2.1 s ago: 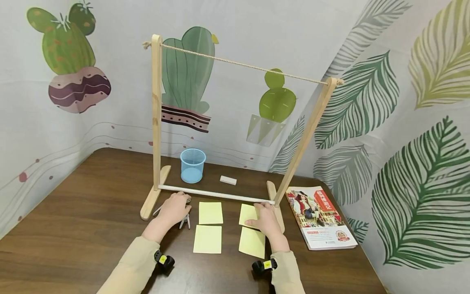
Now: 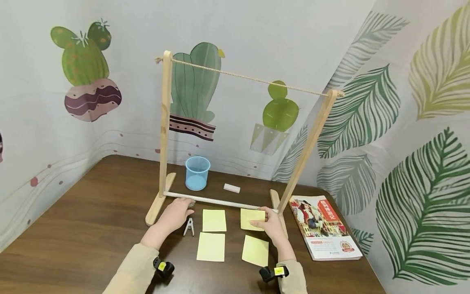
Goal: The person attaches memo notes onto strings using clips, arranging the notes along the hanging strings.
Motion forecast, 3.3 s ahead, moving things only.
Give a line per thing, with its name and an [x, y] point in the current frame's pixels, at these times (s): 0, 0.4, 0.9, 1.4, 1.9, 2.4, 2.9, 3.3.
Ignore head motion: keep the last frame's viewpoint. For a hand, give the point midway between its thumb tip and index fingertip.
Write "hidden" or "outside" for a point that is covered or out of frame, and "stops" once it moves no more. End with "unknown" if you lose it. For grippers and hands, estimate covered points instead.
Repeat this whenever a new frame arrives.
yellow memo note: [253, 220] [249, 213] [234, 191] [219, 161] [202, 129] [198, 95] [193, 89] [193, 90]
gray plastic clip: [191, 204] [194, 202] [193, 189] [189, 154] [188, 101] [193, 53] [188, 46] [189, 50]
left hand: [194, 208] [198, 204] [196, 196] [196, 154] [195, 102] [199, 51] [192, 35] [192, 36]
right hand: [253, 217] [248, 213] [233, 191] [219, 161] [203, 127] [199, 95] [195, 88] [194, 89]

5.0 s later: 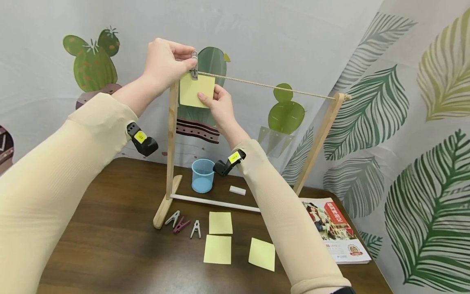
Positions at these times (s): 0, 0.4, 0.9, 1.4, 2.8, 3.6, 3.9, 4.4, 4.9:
left hand: [196, 54] [195, 53] [197, 51] [185, 54] [181, 175] [180, 209] [179, 211] [178, 216] [177, 218]
right hand: [200, 88] [200, 93] [204, 100] [208, 107] [222, 184] [222, 208] [219, 214] [220, 219] [220, 221]

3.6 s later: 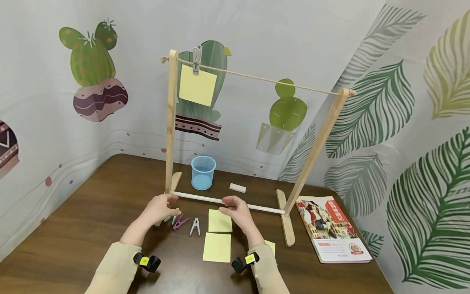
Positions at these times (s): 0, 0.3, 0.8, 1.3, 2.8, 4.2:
gray plastic clip: [174, 219] [174, 219] [175, 213] [175, 212] [177, 211] [180, 199]
left hand: [180, 206] [178, 208] [177, 212] [177, 215] [176, 216] [180, 200]
right hand: [222, 205] [219, 211] [220, 216] [220, 218] [219, 218] [229, 207]

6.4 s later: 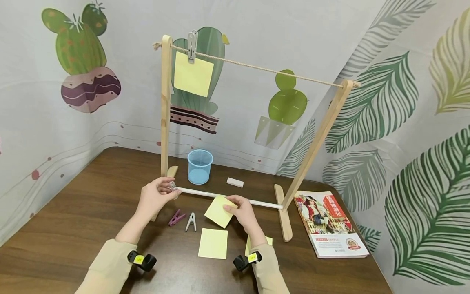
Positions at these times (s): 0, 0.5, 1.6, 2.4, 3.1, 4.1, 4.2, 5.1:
yellow memo note: [220, 212] [220, 210] [222, 200] [225, 161] [230, 107] [229, 87] stops
gray plastic clip: [171, 186] [174, 187] [189, 172] [207, 119] [224, 50] [228, 52] [229, 53] [231, 63]
left hand: [178, 186] [180, 188] [194, 174] [211, 119] [229, 44] [235, 35] [235, 36] [238, 47]
right hand: [224, 204] [225, 203] [229, 194] [232, 157] [239, 106] [238, 87] stops

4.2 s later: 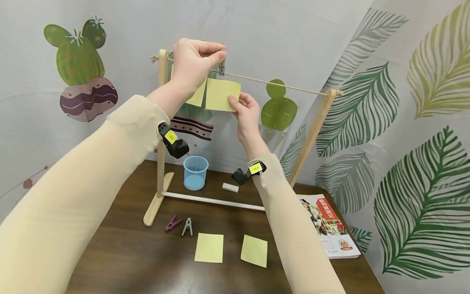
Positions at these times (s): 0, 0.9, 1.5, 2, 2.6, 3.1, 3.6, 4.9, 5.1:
left hand: [227, 49] [230, 59] [230, 59] [229, 59] [220, 66] [213, 99] [197, 138] [185, 204] [182, 209]
right hand: [231, 95] [232, 93] [231, 95] [232, 97] [234, 106] [236, 129] [231, 161] [217, 223] [218, 230]

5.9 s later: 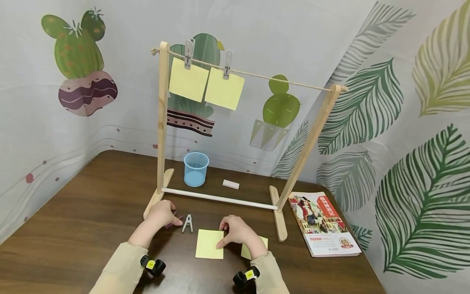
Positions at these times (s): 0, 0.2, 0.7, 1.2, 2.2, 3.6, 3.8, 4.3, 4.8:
yellow memo note: [209, 244] [209, 243] [211, 241] [215, 230] [219, 225] [219, 220] [219, 220] [215, 222] [213, 220]
purple plastic clip: [173, 221] [174, 219] [176, 217] [176, 212] [176, 202] [183, 199] [186, 199] [193, 193] [199, 190]
left hand: [177, 218] [176, 219] [178, 219] [179, 220] [184, 206] [189, 203] [192, 202] [199, 196] [204, 193]
right hand: [220, 241] [220, 240] [220, 241] [221, 233] [222, 222] [224, 218] [224, 219] [220, 219] [218, 218]

